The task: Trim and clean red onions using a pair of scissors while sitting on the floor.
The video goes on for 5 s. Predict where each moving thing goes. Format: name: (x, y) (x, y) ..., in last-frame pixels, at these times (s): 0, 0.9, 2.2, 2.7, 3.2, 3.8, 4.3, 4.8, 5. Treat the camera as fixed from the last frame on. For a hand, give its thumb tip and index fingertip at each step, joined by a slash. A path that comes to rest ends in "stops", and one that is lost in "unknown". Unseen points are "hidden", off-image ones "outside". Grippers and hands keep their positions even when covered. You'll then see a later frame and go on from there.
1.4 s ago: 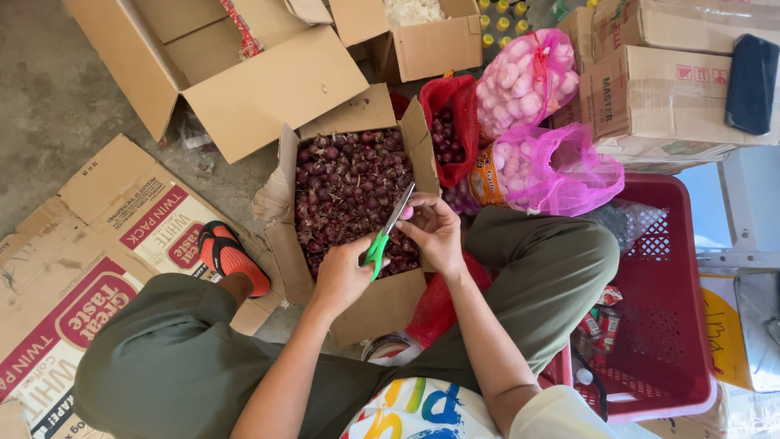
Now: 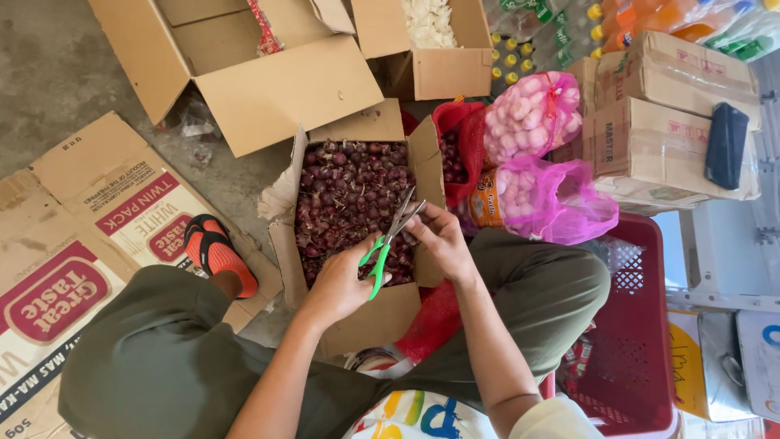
green-handled scissors: (386, 240) (357, 221) (340, 199) (359, 208) (376, 219) (368, 212) (374, 216) (319, 192) (328, 194)
small red onion: hidden hidden (387, 204) (375, 221) (386, 236) (388, 230) (377, 238) (361, 223) (362, 229)
left hand: (387, 276)/(380, 232) (374, 259)/(366, 231) (363, 226)/(352, 204) (382, 238)/(361, 202) (386, 248)/(376, 215) (373, 241)/(365, 210) (383, 242)/(367, 211) (355, 224)/(345, 203) (360, 229)/(350, 206)
right hand: (411, 220)/(406, 212) (442, 192)/(442, 194) (395, 205)/(386, 193) (385, 224)/(373, 211) (396, 235)/(385, 226) (402, 223)/(394, 214) (381, 235)/(376, 224) (365, 252)/(381, 206) (367, 243)/(371, 219)

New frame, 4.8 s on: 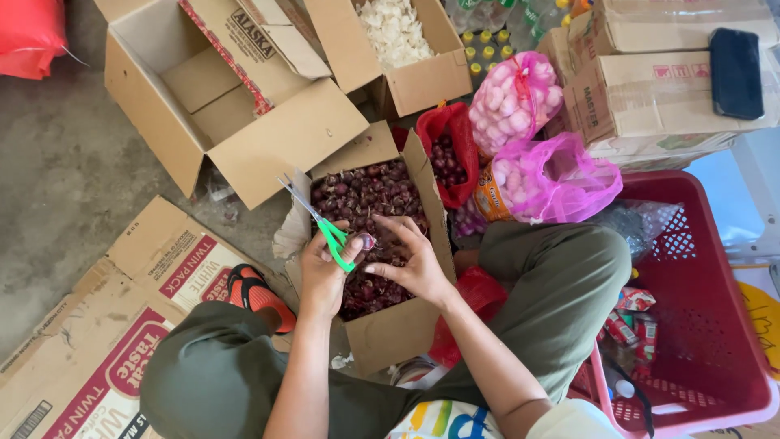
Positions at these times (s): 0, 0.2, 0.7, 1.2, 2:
green-handled scissors: (321, 222) (329, 222) (330, 223) (380, 256) (390, 248)
small red onion: (364, 241) (365, 247) (362, 237) (409, 219) (409, 222)
left hand: (358, 244)/(347, 226) (363, 247)/(353, 228) (346, 233)/(355, 232) (383, 282)/(363, 242) (397, 276)/(390, 254)
right hand: (368, 267)/(373, 222) (371, 259)/(371, 236) (380, 248)/(383, 222) (402, 232)/(408, 204) (407, 234)/(407, 208)

